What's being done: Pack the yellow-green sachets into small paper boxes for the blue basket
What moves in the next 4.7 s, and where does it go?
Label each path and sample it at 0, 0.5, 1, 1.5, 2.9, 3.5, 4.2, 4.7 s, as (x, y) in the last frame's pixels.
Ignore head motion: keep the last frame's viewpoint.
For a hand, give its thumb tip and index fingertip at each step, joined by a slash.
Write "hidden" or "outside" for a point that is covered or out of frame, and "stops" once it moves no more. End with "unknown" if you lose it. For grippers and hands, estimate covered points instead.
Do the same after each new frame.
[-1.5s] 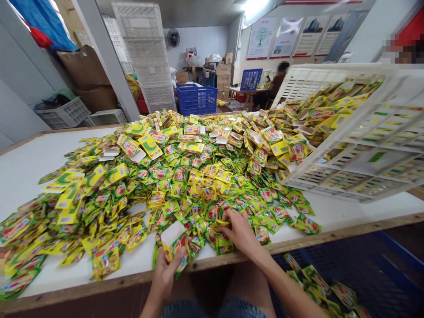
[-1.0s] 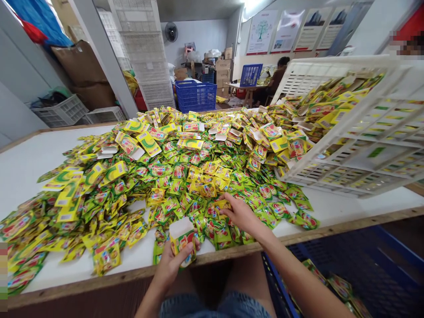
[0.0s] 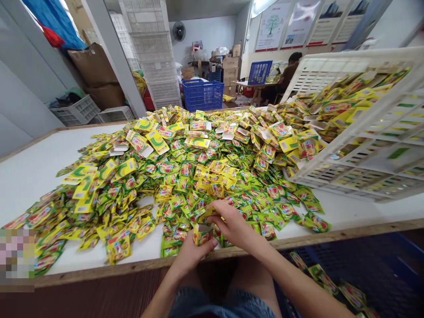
bunch of yellow-green sachets: (210, 213) (202, 224) (203, 222) (203, 222) hidden hidden hidden hidden
left hand: (218, 240)/(210, 239) (217, 245)/(212, 235) (219, 245)/(215, 237) (216, 242)/(213, 232) (205, 243)/(204, 229) (200, 242)/(199, 226) (194, 241)/(194, 232) (194, 245)/(195, 239)
right hand: (210, 218)/(207, 217) (212, 228)/(205, 233) (213, 226)/(200, 223) (207, 224)/(205, 224) (201, 236)/(199, 238) (198, 245)/(195, 235) (208, 237)/(203, 230) (205, 246)/(205, 241)

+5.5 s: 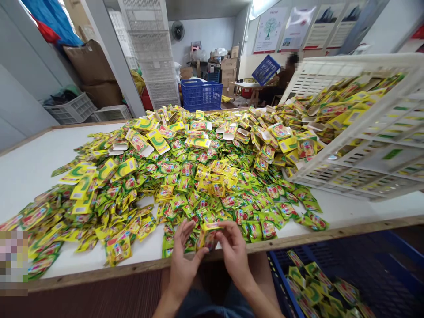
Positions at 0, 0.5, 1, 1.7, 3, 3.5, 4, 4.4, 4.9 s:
small yellow-green paper box: (209, 237) (231, 238) hidden hidden hidden hidden hidden hidden hidden
small yellow-green paper box: hidden hidden hidden hidden (240, 173) (104, 243) (152, 233) (161, 232) (181, 234)
bunch of yellow-green sachets: hidden hidden hidden hidden hidden hidden (184, 212) (210, 202) (235, 219)
left hand: (203, 244)/(190, 222) (217, 251)/(224, 241) (214, 246)/(215, 235) (169, 239)/(170, 232) (182, 237)/(182, 228) (113, 228)/(107, 220) (162, 226)/(160, 215) (172, 228)/(172, 218) (194, 234)/(193, 225)
right hand: (219, 230)/(218, 224) (237, 213)/(224, 217) (314, 233)/(317, 232) (223, 190)/(228, 181) (241, 183)/(244, 172) (151, 248)/(149, 243) (192, 210)/(193, 205) (215, 205)/(220, 195) (239, 219)/(235, 211)

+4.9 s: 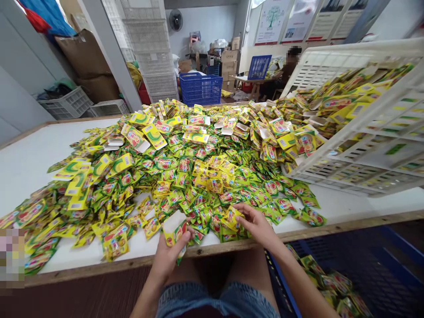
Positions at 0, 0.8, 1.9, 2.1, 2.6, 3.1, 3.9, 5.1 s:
small yellow-green paper box: (176, 232) (190, 236) (199, 229) (202, 224) (203, 232) stops
bunch of yellow-green sachets: (232, 217) (232, 217) (227, 230) (226, 214) (208, 216) (202, 220) (203, 219) hidden
left hand: (190, 233)/(189, 223) (199, 237)/(199, 227) (212, 233)/(207, 225) (215, 231)/(209, 221) (216, 242)/(211, 235) (216, 240)/(212, 234) (218, 236)/(212, 222) (213, 236)/(209, 230)
right hand: (236, 217)/(232, 208) (238, 217)/(229, 203) (231, 233)/(226, 226) (226, 219)/(225, 214) (210, 217)/(208, 214) (207, 215)/(203, 214) (208, 221)/(206, 218) (208, 236)/(202, 231)

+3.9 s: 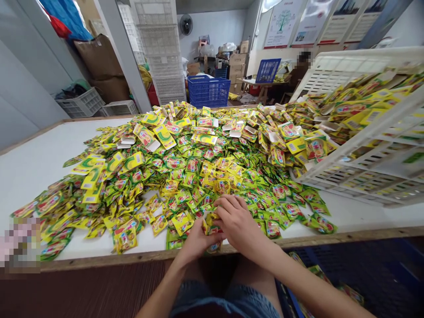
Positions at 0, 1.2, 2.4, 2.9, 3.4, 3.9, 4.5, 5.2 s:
left hand: (226, 235)/(220, 221) (221, 235)/(217, 229) (207, 230)/(208, 218) (213, 232)/(216, 228) (212, 232)/(215, 230) (212, 238)/(212, 222) (200, 236)/(203, 232) (203, 215)/(201, 208)
right hand: (216, 220)/(214, 216) (216, 234)/(211, 229) (227, 231)/(222, 221) (221, 233)/(217, 228) (222, 232)/(219, 230) (231, 238)/(222, 229) (270, 170)/(272, 166) (206, 260)/(196, 247)

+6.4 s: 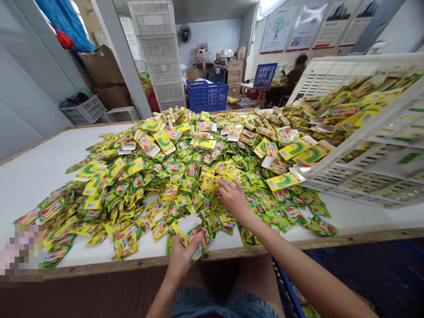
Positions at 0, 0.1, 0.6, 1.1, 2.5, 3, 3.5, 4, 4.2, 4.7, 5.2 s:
small yellow-green paper box: (192, 234) (191, 235) (209, 239) (210, 247) (212, 232) (210, 233) (209, 235) (208, 238) stops
bunch of yellow-green sachets: (222, 190) (223, 194) (222, 208) (216, 219) hidden hidden hidden hidden hidden hidden hidden
left hand: (201, 233)/(200, 226) (202, 233)/(200, 226) (222, 235)/(218, 232) (225, 240)/(221, 238) (221, 241)/(217, 229) (219, 239)/(214, 228) (206, 236)/(195, 222) (203, 238)/(203, 234) (201, 239)/(197, 224) (205, 243)/(209, 237) (205, 240)/(208, 236)
right hand: (221, 194)/(218, 193) (221, 195)/(219, 194) (223, 207)/(222, 206) (220, 215)/(218, 217) (216, 234)/(215, 231) (215, 237)/(211, 235) (221, 236)/(218, 228) (217, 234)/(209, 233) (219, 233)/(217, 219) (215, 240)/(210, 234) (216, 238)/(212, 235)

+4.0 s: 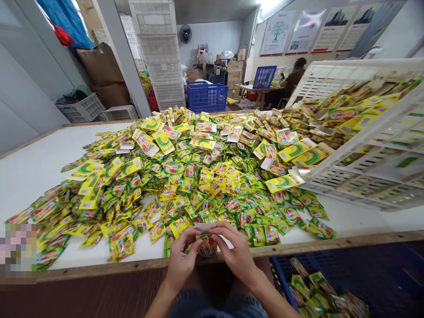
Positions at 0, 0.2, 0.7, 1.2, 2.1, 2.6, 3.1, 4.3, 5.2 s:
small yellow-green paper box: (284, 183) (284, 183) (284, 183) (284, 183) (284, 183) (284, 183) (284, 183) (282, 185) (183, 239)
left hand: (201, 241)/(201, 236) (199, 241)/(196, 226) (203, 245)/(207, 240) (204, 243)/(207, 239) (204, 246)/(203, 237) (204, 246)/(204, 237) (205, 245)/(204, 234) (204, 247)/(204, 236) (194, 239)/(193, 231)
right hand: (216, 237)/(208, 236) (218, 236)/(216, 221) (214, 242)/(209, 237) (215, 240)/(211, 237) (214, 242)/(211, 237) (214, 242)/(211, 237) (214, 243)/(211, 236) (284, 193)/(285, 185) (220, 194)/(221, 192)

